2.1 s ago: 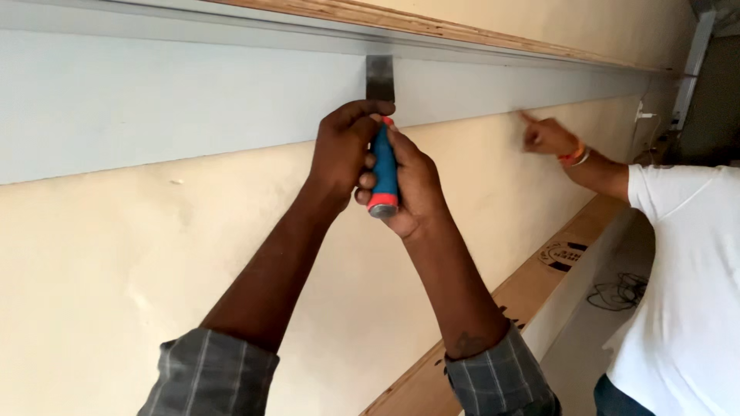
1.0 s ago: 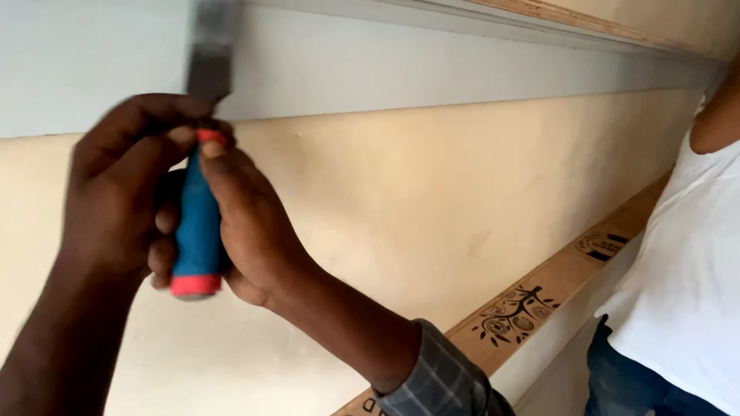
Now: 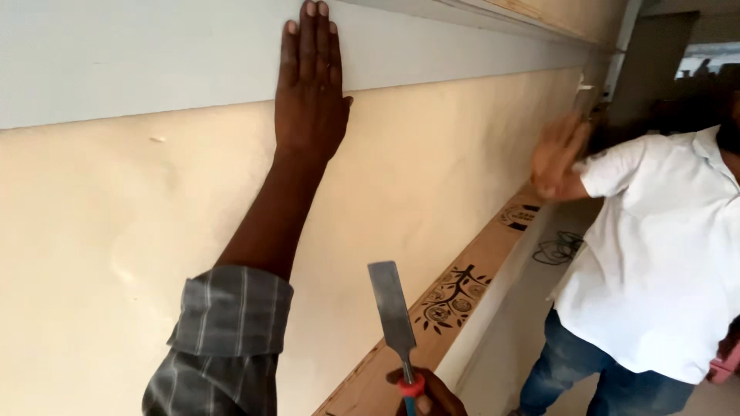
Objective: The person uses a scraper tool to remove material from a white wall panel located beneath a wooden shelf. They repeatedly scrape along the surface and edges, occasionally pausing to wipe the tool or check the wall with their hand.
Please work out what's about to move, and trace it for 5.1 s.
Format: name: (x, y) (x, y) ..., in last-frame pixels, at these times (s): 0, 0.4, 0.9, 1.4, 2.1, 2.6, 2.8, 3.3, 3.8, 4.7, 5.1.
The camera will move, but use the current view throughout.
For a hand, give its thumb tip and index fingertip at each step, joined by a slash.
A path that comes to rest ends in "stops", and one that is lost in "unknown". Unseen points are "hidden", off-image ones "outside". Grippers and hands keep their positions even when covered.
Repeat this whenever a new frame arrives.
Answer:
chisel scraper with blue and red handle: (408, 372) (438, 373) (481, 375) (450, 297) (438, 209) (443, 97) (444, 77) (443, 64) (446, 65) (451, 70) (450, 70)
left hand: (348, 92)/(329, 19) (366, 115)/(364, 67) (419, 229)/(429, 245) (439, 254)/(451, 258) (432, 208)/(434, 178) (446, 110)/(444, 82) (448, 91)/(443, 62) (449, 76)/(441, 48) (452, 77)/(443, 46) (456, 86)/(444, 52) (460, 89)/(442, 54)

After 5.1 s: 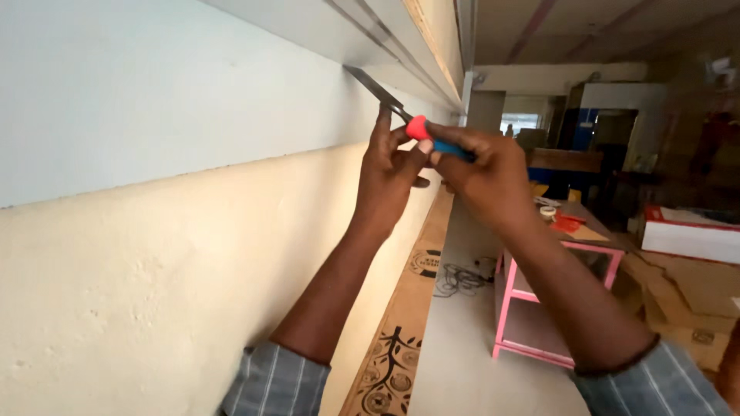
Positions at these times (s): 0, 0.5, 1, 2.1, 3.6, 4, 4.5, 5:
chisel scraper with blue and red handle: (412, 121) (431, 116) (430, 126) (429, 136) (427, 225) (526, 372) outside outside
left hand: (432, 148)/(385, 101) (445, 152)/(390, 96) (445, 154)/(396, 104) (447, 162)/(398, 111) (391, 193)/(370, 180) (484, 279)/(481, 266) (521, 321)/(532, 341) (546, 362)/(540, 376)
right hand: (440, 160)/(435, 128) (457, 152)/(452, 120) (463, 159)/(455, 125) (464, 168)/(459, 139) (474, 260)/(462, 236) (569, 407)/(526, 384) outside outside

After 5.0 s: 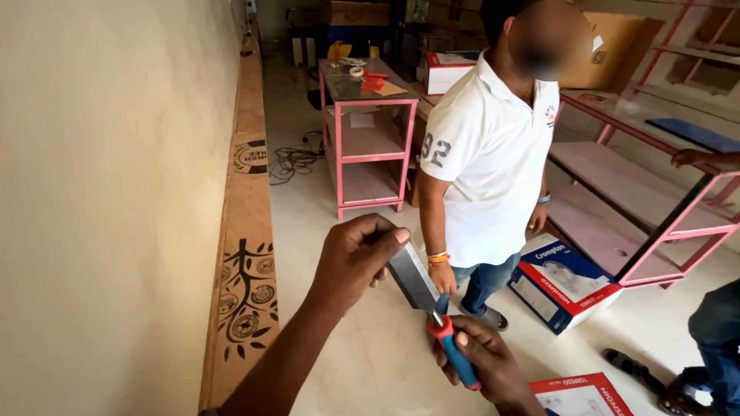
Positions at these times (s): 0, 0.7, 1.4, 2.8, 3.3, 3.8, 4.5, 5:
chisel scraper with blue and red handle: (437, 319) (447, 320) (467, 331) (328, 44) (234, 12) outside outside outside
left hand: (403, 234)/(399, 247) (402, 228)/(410, 220) (436, 240)/(429, 247) (328, 52)/(302, 34) (237, 20)/outside outside outside outside
right hand: (461, 333)/(435, 327) (473, 339)/(445, 330) (471, 367)/(465, 337) (373, 95)/(359, 58) (261, 59)/(246, 27) (181, 16)/outside (176, 7)/outside (177, 8)/outside

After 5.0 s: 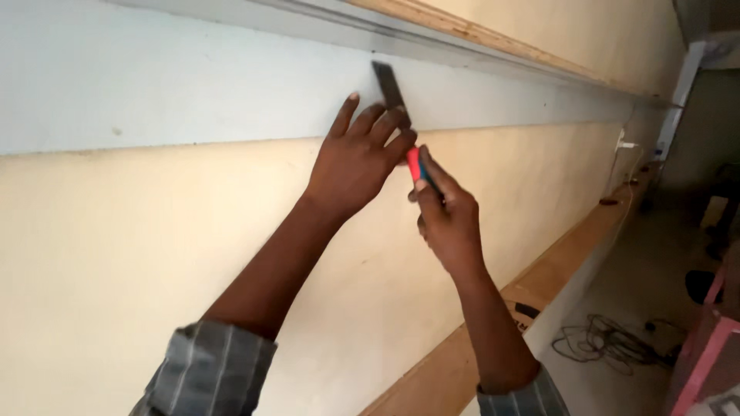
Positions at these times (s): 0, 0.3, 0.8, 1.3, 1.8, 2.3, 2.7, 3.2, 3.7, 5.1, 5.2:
chisel scraper with blue and red handle: (410, 142) (405, 142) (398, 135) (398, 136) (397, 136) (394, 148) (396, 134) (391, 146) (393, 132) (388, 116) (388, 121)
left hand: (401, 153)/(406, 131) (391, 149)/(402, 128) (389, 151)/(395, 130) (390, 148)/(394, 128) (389, 144)/(394, 122) (384, 147)/(392, 128) (386, 145)/(392, 124) (383, 145)/(390, 125) (383, 139)/(390, 116) (382, 129)/(385, 105) (382, 127)/(386, 102)
right hand: (418, 182)/(420, 151) (413, 180)/(417, 146) (405, 182)/(410, 145) (403, 177)/(408, 142) (401, 176)/(406, 142) (398, 180)/(406, 147) (401, 178)/(406, 144) (397, 180)/(402, 145) (398, 171)/(402, 137) (395, 162)/(396, 124) (394, 157)/(398, 114)

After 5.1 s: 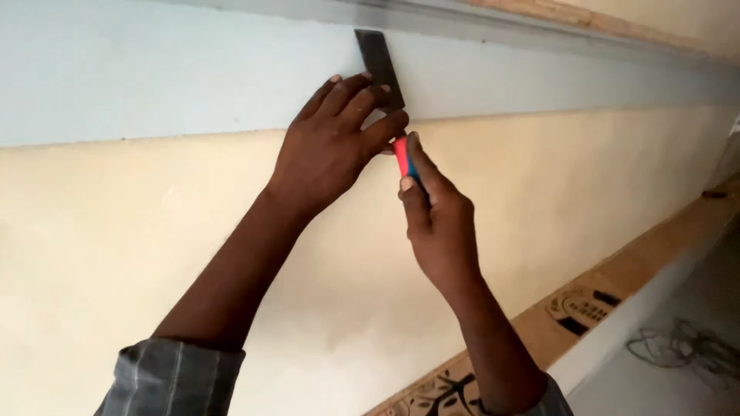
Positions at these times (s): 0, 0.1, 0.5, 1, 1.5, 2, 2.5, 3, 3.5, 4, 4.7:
chisel scraper with blue and red handle: (400, 132) (399, 138) (397, 126) (397, 134) (389, 133) (392, 126) (383, 135) (384, 129) (377, 126) (364, 127) (511, 124)
left hand: (392, 147)/(396, 120) (393, 145)/(398, 116) (388, 138)/(397, 110) (390, 143)/(394, 114) (381, 142)/(386, 116) (382, 138)/(388, 109) (380, 141)/(383, 113) (376, 144)/(379, 114) (371, 143)/(374, 112) (357, 146)/(353, 108) (497, 93)/(501, 113)
right hand: (406, 184)/(413, 141) (402, 180)/(410, 131) (405, 179)/(410, 136) (403, 175)/(409, 130) (394, 183)/(401, 138) (398, 177)/(404, 131) (388, 178)/(395, 129) (390, 185)/(397, 140) (385, 184)/(392, 136) (376, 180)/(385, 134) (533, 164)/(531, 136)

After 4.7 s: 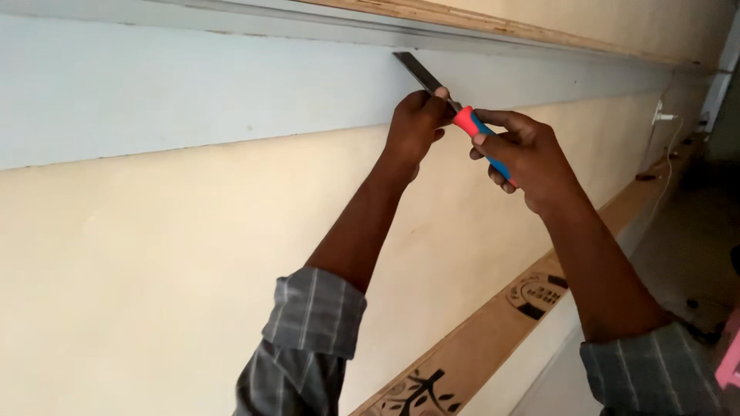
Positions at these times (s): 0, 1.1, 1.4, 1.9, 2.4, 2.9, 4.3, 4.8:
chisel scraper with blue and red handle: (458, 110) (400, 95) (374, 96) (295, 111) (400, 138) (401, 118) (306, 128) (375, 88)
left hand: (443, 87)/(450, 103) (380, 65)/(392, 83) (351, 66)/(367, 84) (274, 85)/(288, 94) (389, 104)/(386, 127) (393, 84)/(389, 113) (289, 85)/(294, 111) (368, 68)/(370, 85)
right hand: (478, 138)/(473, 117) (419, 130)/(416, 104) (385, 130)/(384, 103) (313, 160)/(317, 121) (401, 168)/(409, 146) (404, 149)/(414, 121) (320, 171)/(328, 123) (392, 115)/(390, 84)

